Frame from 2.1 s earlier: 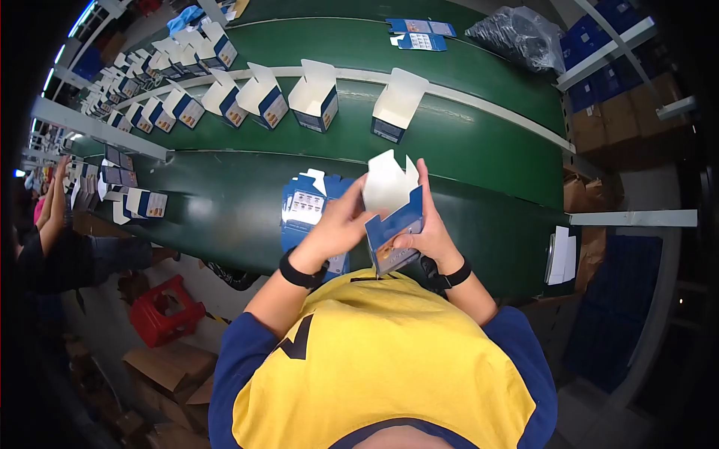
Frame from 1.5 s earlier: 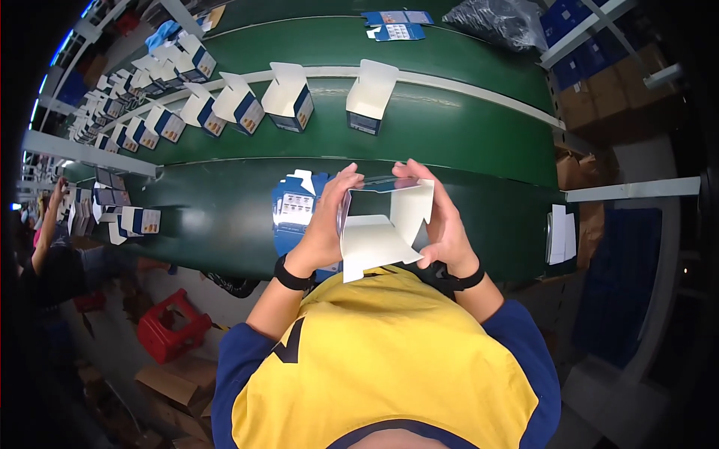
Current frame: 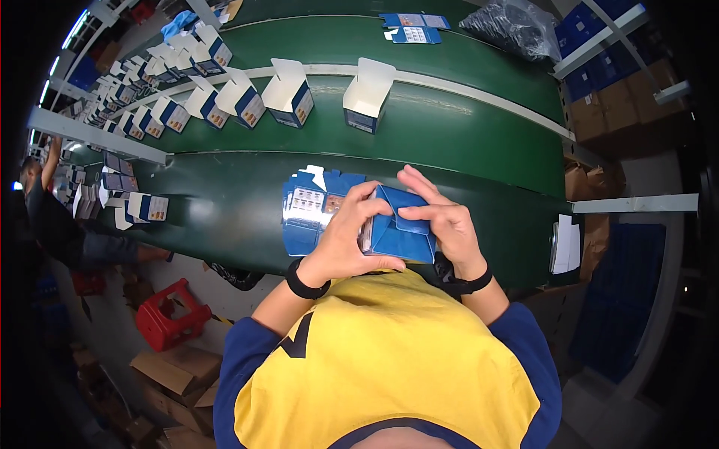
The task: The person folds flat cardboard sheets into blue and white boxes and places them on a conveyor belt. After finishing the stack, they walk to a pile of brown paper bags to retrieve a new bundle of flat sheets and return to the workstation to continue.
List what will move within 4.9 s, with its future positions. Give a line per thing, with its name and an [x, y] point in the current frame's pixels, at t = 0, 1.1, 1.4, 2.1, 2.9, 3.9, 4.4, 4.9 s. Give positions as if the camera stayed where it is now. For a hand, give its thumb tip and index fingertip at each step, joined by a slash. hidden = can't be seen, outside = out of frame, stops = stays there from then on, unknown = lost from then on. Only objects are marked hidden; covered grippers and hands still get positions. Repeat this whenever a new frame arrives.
blue and white cardboard box: [399, 224] [430, 228] [445, 213] [423, 179] [415, 92] [429, 97] [437, 94] [437, 94]
blue and white cardboard box: [319, 209] [319, 209] [319, 209] [319, 209] [319, 209] [414, 211] [438, 218] [519, 314]
left hand: [398, 270]/[393, 212] [434, 264]/[414, 163] [442, 254]/[423, 166] [406, 207]/[434, 206] [369, 212]/[358, 180] [379, 209]/[353, 181] [382, 206]/[355, 185] [395, 170]/[381, 167]
right hand: [405, 236]/[398, 192] [501, 205]/[486, 145] [509, 162]/[476, 120] [451, 155]/[426, 153] [419, 84]/[423, 71] [431, 70]/[422, 59] [416, 202]/[416, 191] [449, 224]/[449, 214]

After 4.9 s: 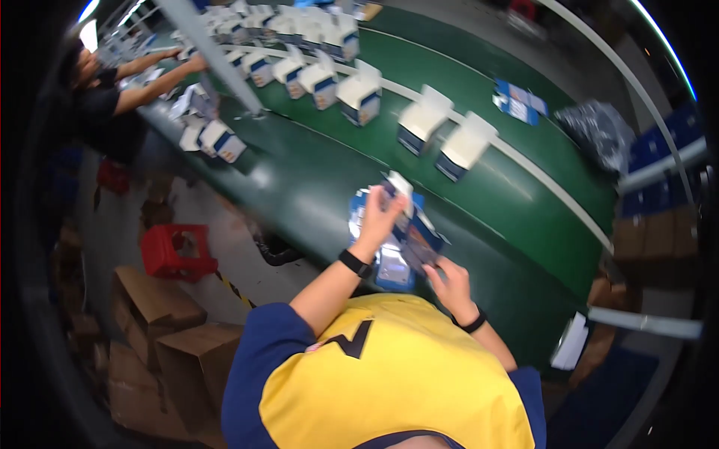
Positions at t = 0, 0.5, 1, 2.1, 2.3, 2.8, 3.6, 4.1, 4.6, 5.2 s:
blue and white cardboard box: [411, 224] [481, 279] [488, 290] [564, 284] [570, 286] [560, 290] [551, 296] [560, 298] [592, 296] [567, 290]
left hand: [401, 199]/[392, 194] [473, 317]/[491, 248] [467, 299]/[485, 229] [476, 315]/[491, 275] [475, 312]/[493, 264] [466, 316]/[496, 258] [463, 323]/[496, 271] [479, 325]/[496, 244] [509, 328]/[520, 229] [503, 298]/[533, 275]
right hand: [428, 269]/[431, 260] [500, 261]/[515, 224] [507, 285]/[518, 235] [503, 272]/[527, 231] [503, 286]/[514, 257] [479, 281]/[487, 250] [521, 267]/[516, 248] [517, 275]/[516, 251] [581, 298]/[575, 241] [569, 268]/[552, 231]

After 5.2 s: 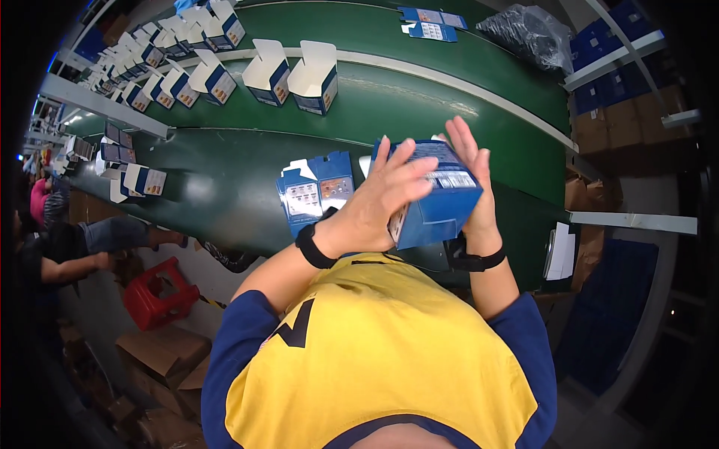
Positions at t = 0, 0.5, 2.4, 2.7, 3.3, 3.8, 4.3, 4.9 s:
blue and white cardboard box: [429, 193] [450, 103] [463, 99] stops
blue and white cardboard box: [318, 196] [333, 205] [488, 200] [489, 213] [517, 215] [511, 217] [506, 232] [519, 223]
left hand: [420, 223]/[431, 184] [323, 204]/[302, 165] [476, 250]/[464, 177] [459, 226]/[461, 167] [498, 246]/[518, 201] [501, 250]/[502, 203] [489, 267]/[508, 210] [509, 264]/[499, 174]
right hand: [498, 159]/[465, 120] [441, 132]/[481, 100] [495, 225]/[489, 176] [518, 252]/[501, 163] [545, 204]/[532, 156] [517, 218]/[518, 179] [488, 228]/[490, 182] [555, 195]/[536, 166]

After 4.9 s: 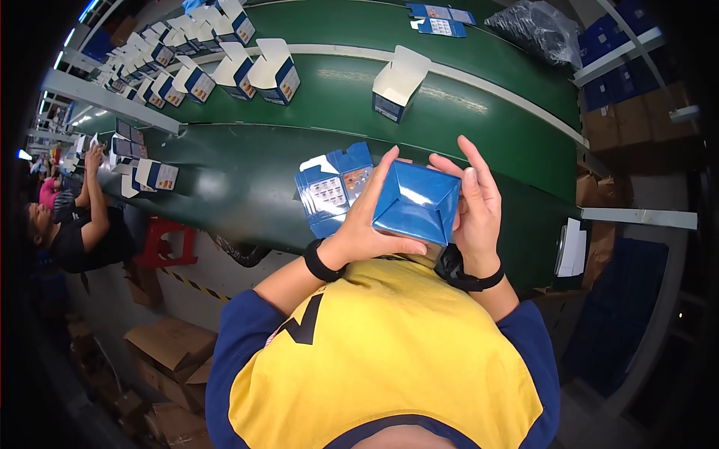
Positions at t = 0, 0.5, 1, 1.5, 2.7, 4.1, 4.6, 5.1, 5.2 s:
blue and white cardboard box: [417, 203] [451, 200] [442, 186] [452, 97] [452, 110] stops
blue and white cardboard box: [335, 191] [335, 191] [335, 191] [362, 204] [456, 195] [491, 234] [494, 252] [554, 253] [557, 261]
left hand: [427, 255]/[398, 151] [449, 255]/[421, 135] [425, 216]/[446, 178] [337, 209]/[313, 183] [441, 211]/[429, 164] [465, 269]/[464, 210] [461, 284]/[478, 220] [500, 275]/[489, 188] [498, 275]/[483, 189]
right hand: [473, 169]/[458, 142] [523, 193]/[496, 127] [487, 153]/[458, 136] [444, 124]/[480, 93] [450, 220]/[466, 167] [476, 239]/[482, 195] [462, 248]/[464, 202] [562, 212]/[547, 178] [569, 212]/[550, 174]

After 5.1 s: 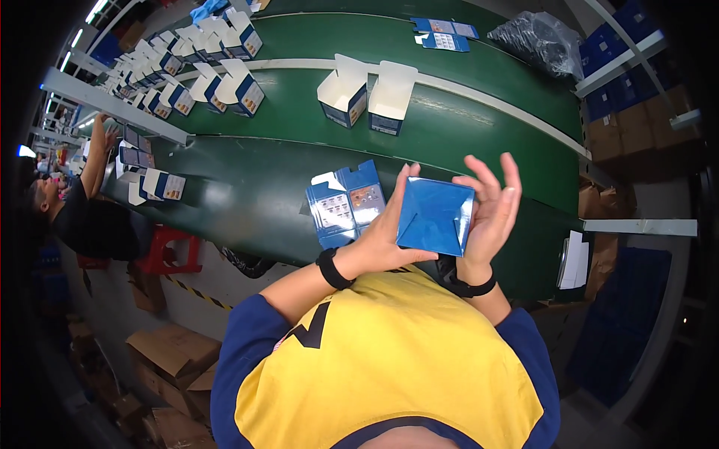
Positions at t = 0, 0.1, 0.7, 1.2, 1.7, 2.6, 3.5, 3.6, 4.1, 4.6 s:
blue and white cardboard box: [435, 216] [437, 221] [461, 212] [458, 198] [454, 120] [475, 127] stops
blue and white cardboard box: [347, 205] [347, 205] [347, 205] [347, 205] [372, 220] [405, 230] [460, 237] [475, 244] [497, 238] [541, 251]
left hand: [438, 261]/[411, 167] [436, 261]/[407, 170] [442, 253]/[421, 162] [418, 215]/[444, 206] [350, 226]/[325, 200] [390, 225]/[358, 203] [431, 209]/[429, 195] [445, 229]/[444, 204] [478, 274]/[445, 206] [504, 274]/[494, 203]
right hand: [499, 186]/[484, 153] [504, 184]/[484, 148] [511, 202]/[488, 140] [469, 170]/[446, 159] [444, 141]/[481, 113] [413, 248]/[441, 215] [450, 284]/[463, 221] [465, 271]/[484, 209] [516, 279]/[504, 199] [556, 288]/[539, 209]

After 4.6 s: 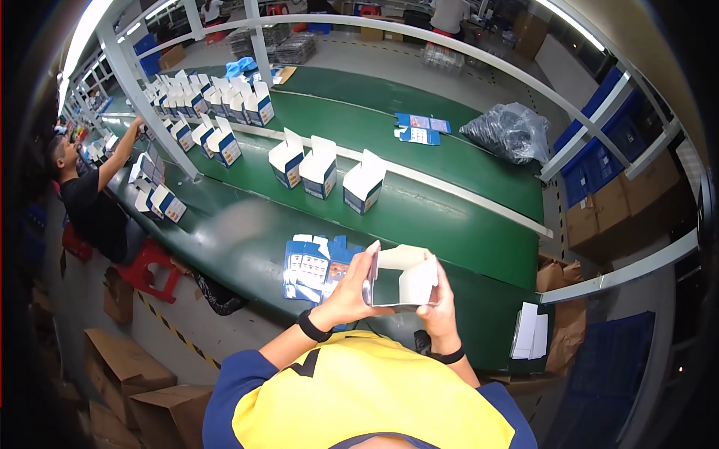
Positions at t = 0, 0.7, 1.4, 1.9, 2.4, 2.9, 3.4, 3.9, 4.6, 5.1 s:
blue and white cardboard box: [401, 278] [402, 285] [375, 276] [373, 285] [398, 274] [419, 280] [407, 247] [418, 208] stops
blue and white cardboard box: [319, 271] [319, 271] [319, 271] [319, 271] [319, 271] [319, 271] [319, 271] [356, 289] stops
left hand: [391, 311]/[374, 243] [388, 319]/[397, 265] [373, 320]/[375, 261] [366, 326]/[383, 257] [398, 321]/[389, 238] [410, 316]/[415, 247] [364, 260]/[385, 243] [336, 288]/[321, 273] [345, 285]/[332, 263] [343, 275]/[335, 262]
right hand: [419, 315]/[426, 253] [413, 283]/[432, 248] [389, 287]/[399, 248] [375, 292]/[380, 257] [457, 258]/[442, 234] [481, 259]/[462, 226] [425, 247]/[416, 237] [436, 234]/[460, 222] [596, 409]/[554, 423] [605, 406]/[571, 420]

